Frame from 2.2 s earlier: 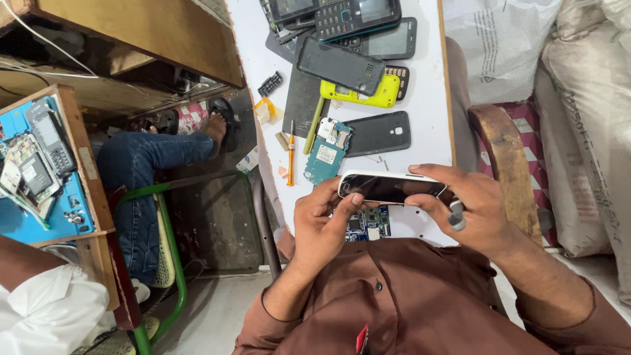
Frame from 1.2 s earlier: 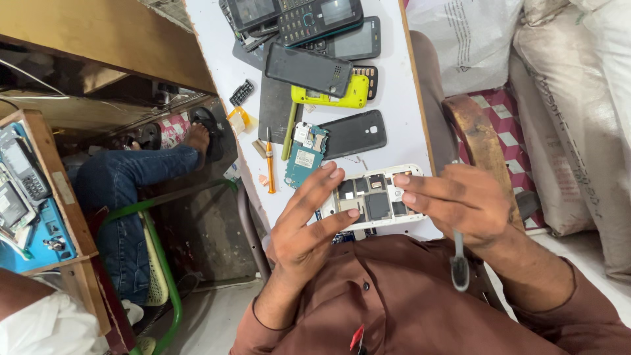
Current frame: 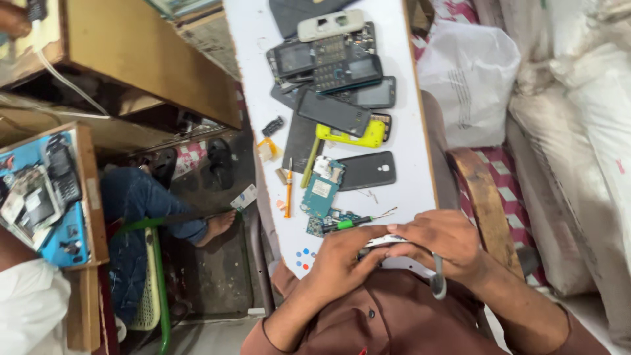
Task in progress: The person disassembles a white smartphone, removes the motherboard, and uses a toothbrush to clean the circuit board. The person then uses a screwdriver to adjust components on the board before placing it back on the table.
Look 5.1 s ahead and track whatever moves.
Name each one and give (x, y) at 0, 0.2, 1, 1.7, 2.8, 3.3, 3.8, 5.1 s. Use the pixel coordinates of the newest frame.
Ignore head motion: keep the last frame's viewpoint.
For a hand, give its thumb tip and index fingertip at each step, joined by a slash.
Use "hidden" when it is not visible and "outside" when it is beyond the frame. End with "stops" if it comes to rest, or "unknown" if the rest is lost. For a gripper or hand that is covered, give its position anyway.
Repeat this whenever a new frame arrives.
white phone housing frame: (386, 242) (385, 235) (383, 232) (394, 232) (344, 218) (328, 214) (321, 210) (316, 207)
black phone screen assembly: (387, 238) (386, 241) (383, 236) (394, 233) (344, 218) (328, 214) (321, 210) (316, 207)
gray toothbrush: (438, 268) (438, 263) (436, 231) (456, 226) (415, 190) (375, 225) (370, 227) (385, 209)
left hand: (387, 251)/(387, 231) (382, 252)/(382, 228) (374, 243)/(376, 225) (385, 246)/(382, 227) (307, 203)/(337, 180) (286, 203)/(319, 168) (276, 205)/(319, 170) (267, 209)/(304, 166)
right hand: (395, 255)/(395, 226) (394, 251)/(399, 224) (400, 224)/(401, 214) (415, 214)/(414, 214) (412, 205)/(406, 166) (396, 238)/(368, 219) (399, 235)/(359, 219) (405, 222)/(378, 208)

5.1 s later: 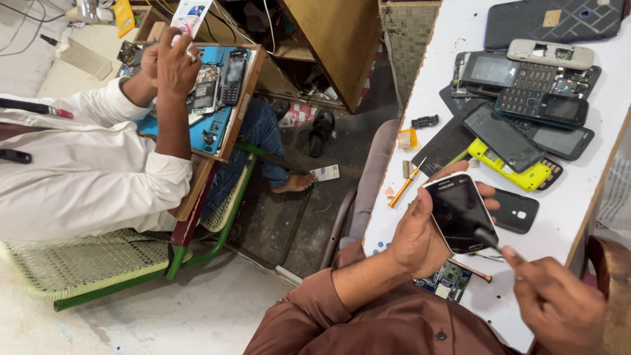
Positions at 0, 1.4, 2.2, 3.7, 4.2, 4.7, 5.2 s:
white phone housing frame: (460, 213) (464, 219) (486, 255) (431, 232) (424, 228) (401, 238) (382, 241)
black phone screen assembly: (460, 213) (464, 219) (486, 257) (433, 234) (426, 230) (403, 239) (383, 242)
gray toothbrush: (506, 252) (526, 247) hidden (571, 227) (561, 227) (558, 232) (553, 227)
left hand: (417, 190)/(461, 170) (433, 192)/(469, 175) (480, 252)/(505, 225) (405, 186)/(478, 207) (382, 184)/(464, 206) (368, 204)/(418, 222) (356, 206)/(395, 218)
right hand: (520, 275)/(500, 247) (549, 273)/(536, 247) (515, 279)/(515, 260) (562, 251)/(591, 225) (550, 245)/(572, 230) (549, 243)/(570, 228) (541, 238)/(562, 226)

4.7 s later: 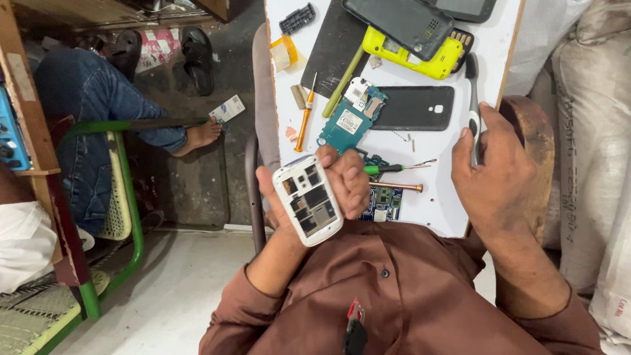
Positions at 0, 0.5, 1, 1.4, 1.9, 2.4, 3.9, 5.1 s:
white phone housing frame: (308, 200) (293, 203) (295, 193) (303, 188) (340, 195) (361, 198) (349, 202) (386, 232)
black phone screen assembly: (311, 201) (295, 204) (298, 194) (305, 189) (345, 195) (366, 197) (354, 200) (378, 233)
gray toothbrush: (474, 116) (469, 113) (472, 116) (461, 173) (377, 255) (404, 257) (387, 259) (432, 236)
left hand: (252, 173)/(322, 172) (246, 174)/(299, 169) (244, 167)/(308, 151) (253, 161)/(313, 138) (303, 185)/(333, 135) (371, 224)/(338, 138) (366, 237)/(325, 157) (376, 275)/(375, 198)
right hand: (468, 132)/(486, 108) (459, 130)/(477, 109) (461, 135)/(481, 107) (456, 193)/(464, 167) (359, 243)/(358, 221) (381, 243)/(389, 224) (380, 241)/(372, 220) (403, 224)/(404, 212)

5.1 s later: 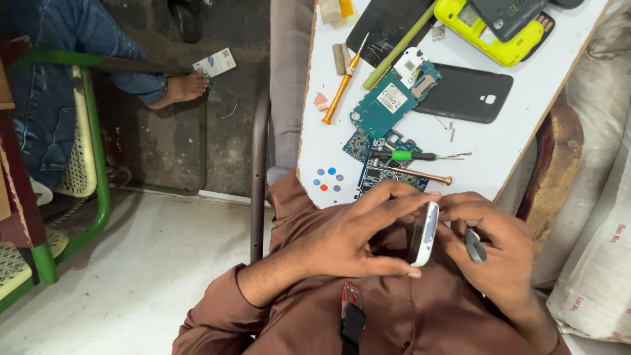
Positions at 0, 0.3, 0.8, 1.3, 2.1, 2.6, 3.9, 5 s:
white phone housing frame: (426, 234) (419, 226) (417, 233) (452, 239) (445, 252) (431, 247) (426, 212) (421, 215)
black phone screen assembly: (416, 235) (418, 236) (422, 239) (443, 235) (433, 250) hidden hidden (426, 221)
gray toothbrush: (473, 244) (469, 231) (464, 235) (483, 256) (485, 270) (476, 277) (460, 247) (457, 270)
left hand: (415, 282)/(428, 198) (411, 271)/(425, 188) (409, 275)/(427, 191) (425, 259)/(443, 198) (427, 267)/(430, 220) (420, 248)/(410, 222) (414, 238)/(410, 226) (426, 248)/(414, 202)
right hand: (438, 226)/(444, 214) (436, 222)/(443, 202) (435, 233)/(441, 209) (431, 285)/(460, 201) (431, 296)/(441, 219) (428, 285)/(428, 225) (416, 253)/(457, 178) (426, 249)/(430, 207)

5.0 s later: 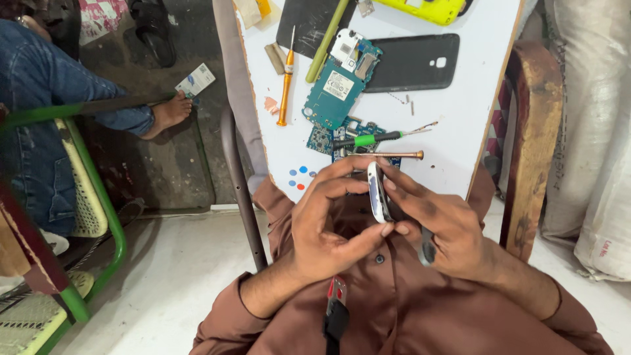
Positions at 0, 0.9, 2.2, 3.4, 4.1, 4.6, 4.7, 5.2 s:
white phone housing frame: (379, 194) (444, 241) (405, 203) (399, 189) (401, 191) (402, 194) stops
black phone screen assembly: (385, 199) hidden (391, 206) (395, 196) (395, 198) (398, 198) (399, 198) (401, 203)
gray toothbrush: (428, 242) (491, 285) (450, 245) (477, 200) (481, 208) (486, 211) (487, 209) (493, 219)
left hand: (388, 227)/(363, 184) (440, 272)/(431, 238) (425, 235)/(400, 171) (385, 199)/(379, 162) (385, 201)/(382, 167) (390, 209)/(395, 166) (392, 207)/(397, 166) (394, 212)/(398, 171)
right hand: (395, 227)/(389, 184) (445, 263)/(475, 227) (420, 230)/(429, 187) (430, 197)/(434, 158) (432, 203)/(441, 168) (430, 178)/(444, 168) (430, 182)/(445, 169) (427, 188)/(444, 176)

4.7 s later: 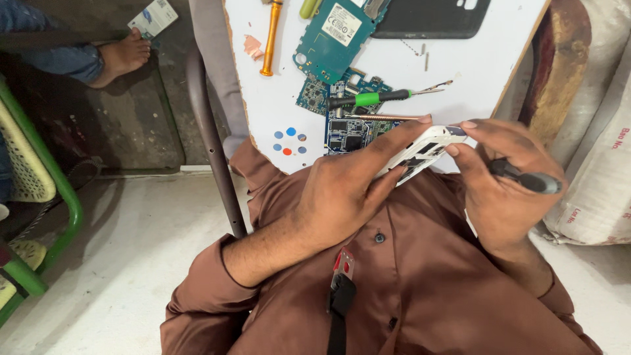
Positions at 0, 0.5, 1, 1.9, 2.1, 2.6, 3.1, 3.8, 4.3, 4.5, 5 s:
white phone housing frame: (419, 155) (420, 160) (418, 160) (428, 167) (455, 167) (493, 92) (492, 76) (492, 76) (492, 76) (492, 76) hidden
black phone screen assembly: (413, 161) (415, 166) (414, 166) (410, 138) (378, 119) (322, 116) (362, 123) (549, 79) (514, 88) (513, 85) (478, 91)
gray toothbrush: (515, 176) (522, 186) (517, 190) (518, 211) (562, 217) (564, 75) (590, 113) (591, 103) (571, 100) (569, 100) (533, 107)
teal phone motherboard: (341, 27) (341, 27) (341, 27) (341, 27) (341, 27) (341, 27) (341, 27) (347, 28) (338, 46) (348, 76) (362, 110)
left hand: (405, 171)/(418, 121) (406, 177)/(417, 128) (401, 178)/(410, 131) (386, 148)/(390, 120) (357, 129)/(353, 104) (304, 122)/(294, 101) (341, 130)/(333, 108) (373, 76)/(329, 26) (368, 80)/(338, 39) (378, 123)/(340, 69) (386, 138)/(405, 106)
right hand: (449, 143)/(469, 128) (447, 150)/(468, 136) (443, 149)/(463, 131) (458, 160)/(482, 145) (501, 158)/(532, 141) (531, 59)/(547, 50) (531, 86)/(547, 65) (532, 115)/(529, 90) (513, 119)/(505, 109) (517, 116)/(502, 101) (483, 123)/(475, 123)

